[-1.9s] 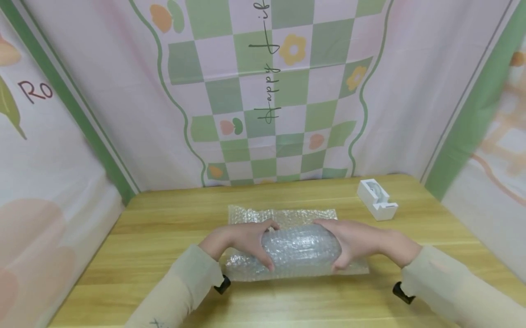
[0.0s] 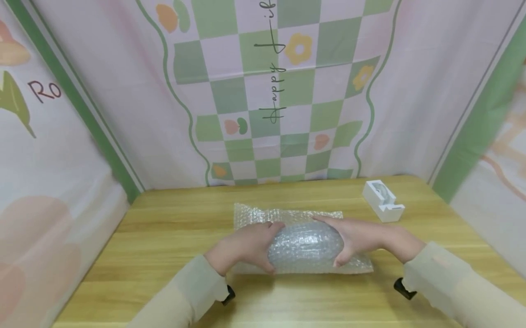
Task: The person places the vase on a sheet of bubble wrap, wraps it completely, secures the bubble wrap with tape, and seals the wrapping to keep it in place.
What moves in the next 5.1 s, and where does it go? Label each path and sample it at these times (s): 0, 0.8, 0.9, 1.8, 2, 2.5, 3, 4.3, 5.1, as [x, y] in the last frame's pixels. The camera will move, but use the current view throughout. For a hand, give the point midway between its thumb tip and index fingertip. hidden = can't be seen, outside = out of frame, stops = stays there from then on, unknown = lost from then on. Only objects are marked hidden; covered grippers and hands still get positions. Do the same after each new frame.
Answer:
right hand: [334, 239] [335, 245] [337, 246] [338, 246] [338, 245] [338, 243] [337, 243] [334, 244] [333, 253]

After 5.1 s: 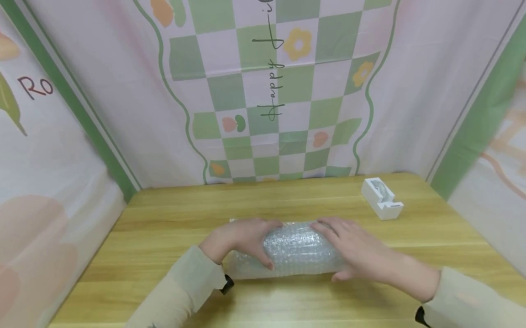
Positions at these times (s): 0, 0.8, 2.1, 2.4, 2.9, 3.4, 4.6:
right hand: [332, 252] [331, 246] [329, 241] [330, 243] [328, 240] [329, 240] [325, 236]

